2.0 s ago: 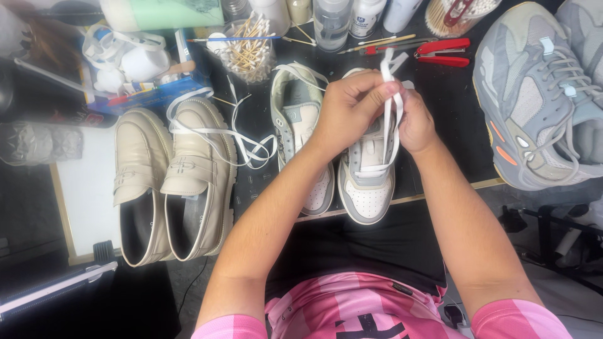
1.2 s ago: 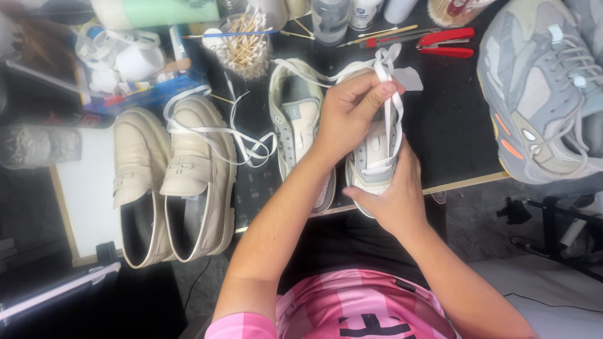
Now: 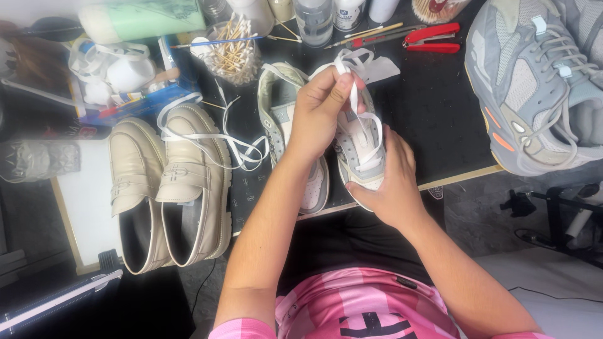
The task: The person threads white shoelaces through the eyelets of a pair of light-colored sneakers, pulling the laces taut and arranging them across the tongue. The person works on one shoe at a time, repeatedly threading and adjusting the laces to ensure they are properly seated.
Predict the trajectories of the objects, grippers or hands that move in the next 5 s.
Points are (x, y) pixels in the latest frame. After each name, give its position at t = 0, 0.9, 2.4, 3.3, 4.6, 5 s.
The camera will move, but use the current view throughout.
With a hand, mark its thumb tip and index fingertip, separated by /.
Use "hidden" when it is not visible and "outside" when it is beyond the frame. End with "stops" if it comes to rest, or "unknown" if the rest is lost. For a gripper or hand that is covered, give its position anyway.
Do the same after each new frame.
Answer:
white and grey sneaker: (360, 146) (355, 151) (349, 140) (345, 143) stops
white shoelace: (356, 99) (362, 106) (353, 114) (345, 94) (339, 93) (341, 90)
left hand: (351, 78)/(364, 88) (353, 74)/(366, 86) (353, 184)/(358, 165) (338, 183)/(339, 168) (342, 177)/(335, 171) (343, 185)/(342, 169)
right hand: (352, 187)/(391, 128) (372, 178)/(373, 172) (369, 162)/(356, 152) (352, 147)/(351, 140) (340, 139)/(340, 132) (338, 132)/(337, 127)

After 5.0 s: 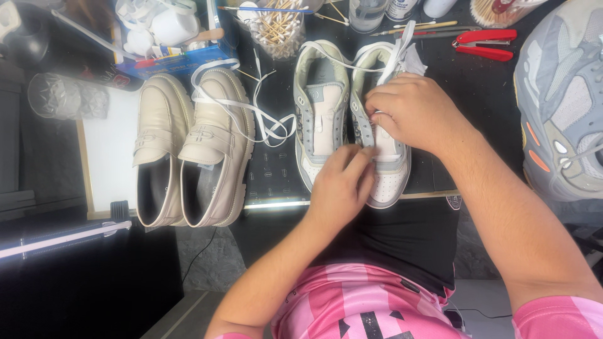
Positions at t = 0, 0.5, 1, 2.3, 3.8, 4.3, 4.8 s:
white shoelace: (388, 73) (386, 67) (389, 64) (388, 65) (393, 76) (424, 89) (524, 86)
left hand: (372, 170)/(374, 153) (367, 166)/(372, 142) (360, 153)/(378, 144) (367, 159)/(377, 146) (388, 125)/(385, 110) (421, 114)/(409, 98) (404, 79)/(390, 69)
right hand: (375, 117)/(375, 112) (375, 120)/(375, 112) (377, 119)/(377, 111) (376, 112)/(379, 108) (431, 115)/(430, 111) (405, 143)/(409, 116) outside

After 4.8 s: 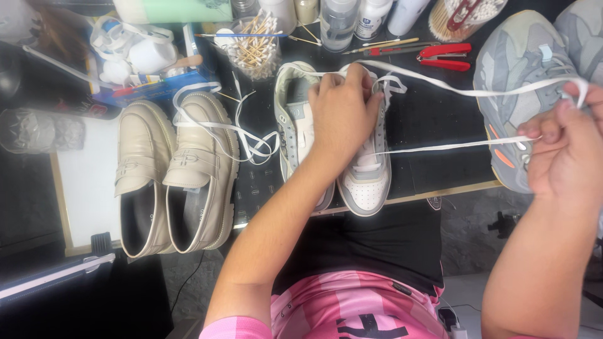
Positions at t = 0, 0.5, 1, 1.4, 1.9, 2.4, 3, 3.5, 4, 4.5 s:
white and grey sneaker: (364, 149) (365, 140) (364, 144) (362, 139) (361, 137) (361, 137) (353, 140) (372, 136) (378, 129) (373, 135)
white and grey sneaker: (298, 132) (298, 132) (298, 132) (298, 132) (298, 132) (298, 132) (290, 142) (261, 152) (255, 152) (255, 152)
white shoelace: (490, 94) (488, 123) (435, 112) (319, 159) (336, 162) (356, 154) (352, 155) (352, 155) (364, 147) (365, 176)
left hand: (380, 94)/(367, 85) (359, 117)/(347, 98) (361, 115)/(362, 114) (183, 132)/(192, 139) (327, 201)/(342, 199) (284, 178)/(298, 171) (290, 138)/(262, 124) (248, 131)/(245, 139) (311, 196)/(308, 186) (313, 235)/(315, 232)
right hand: (564, 116)/(562, 113) (575, 105)/(589, 91) (384, 150)/(389, 130) (378, 166)/(379, 153) (350, 201)/(350, 168) (389, 177)/(380, 157) (363, 158)/(368, 140) (391, 128)/(399, 106) (399, 117)/(398, 113) (390, 164)/(386, 157)

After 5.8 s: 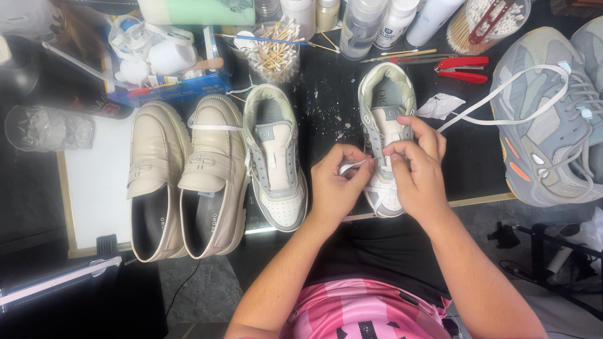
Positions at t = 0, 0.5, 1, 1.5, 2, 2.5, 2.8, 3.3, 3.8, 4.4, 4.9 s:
white and grey sneaker: (386, 138) (383, 138) (385, 137) (369, 172) (352, 178) (413, 156) (410, 148) (402, 136) stops
white shoelace: (363, 165) (363, 166) (365, 163) (368, 182) (348, 193) (401, 176) (459, 145) (416, 167) (416, 170) (424, 163) (425, 152)
left hand: (373, 162)/(364, 157) (370, 162)/(365, 158) (372, 160)/(359, 157) (365, 186)/(364, 172) (350, 197)/(340, 187) (402, 181)/(397, 167) (401, 166)/(395, 160) (392, 210)/(377, 207) (405, 215)/(392, 221) (393, 196)/(380, 208) (396, 190)/(387, 194)
right hand: (393, 158)/(386, 155) (396, 166)/(384, 156) (392, 167)/(386, 155) (376, 182)/(369, 180) (355, 194)/(358, 192) (421, 173)/(420, 165) (566, 120)/(560, 120) (404, 180)/(424, 161) (414, 174)/(425, 168) (430, 150)/(432, 148) (430, 144)/(428, 144)

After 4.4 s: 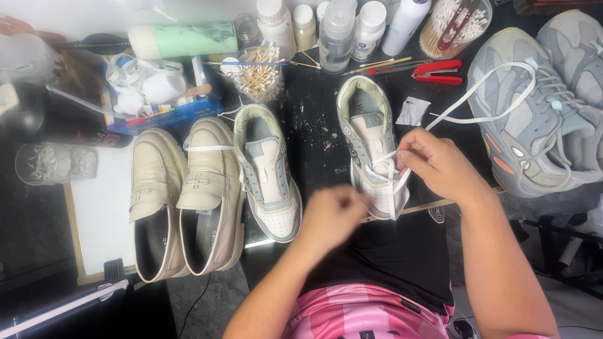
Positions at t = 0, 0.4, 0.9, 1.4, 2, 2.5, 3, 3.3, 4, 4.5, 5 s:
white shoelace: (396, 169) (397, 159) (440, 134) (446, 148) (391, 162) (386, 161) (387, 159) (387, 158) (395, 160) (397, 159) (398, 163)
left hand: (369, 203)/(360, 216) (369, 198)/(363, 202) (355, 162)/(360, 153) (349, 170)/(358, 156) (361, 175)/(360, 168) (353, 164)/(352, 160) (380, 184)/(385, 173) (389, 202)/(386, 194) (351, 164)/(353, 157) (357, 198)/(368, 138) (363, 185)/(365, 133)
right hand: (399, 157)/(402, 155) (400, 152)/(399, 151) (524, 107)/(525, 105) (519, 122)/(531, 108) (388, 169)/(388, 156) (390, 164)/(388, 156) (392, 155)/(393, 151) (391, 152)/(394, 150) (405, 154)/(409, 153) (409, 151)/(412, 151) (411, 158)/(411, 158)

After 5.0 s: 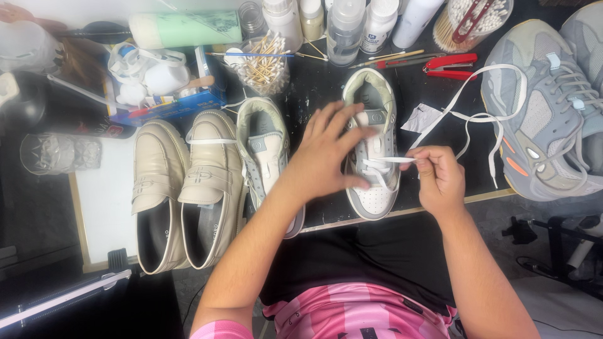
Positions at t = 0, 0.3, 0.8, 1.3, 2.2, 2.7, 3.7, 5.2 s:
white shoelace: (405, 160) (400, 162) (403, 160) (411, 153) (376, 159) (398, 163) (393, 164) (349, 149)
left hand: (366, 183)/(371, 129) (386, 130)/(382, 105) (370, 130)/(372, 111) (375, 158)/(390, 142) (289, 116)/(291, 73) (383, 161)/(387, 148) (381, 163)/(384, 155) (303, 110)/(301, 113)
right hand: (419, 156)/(419, 156) (393, 164)/(398, 157) (402, 156)/(408, 161) (406, 148)/(416, 154) (457, 139)/(462, 142) (403, 170)/(404, 162) (397, 168)/(400, 162) (386, 151)/(379, 147)

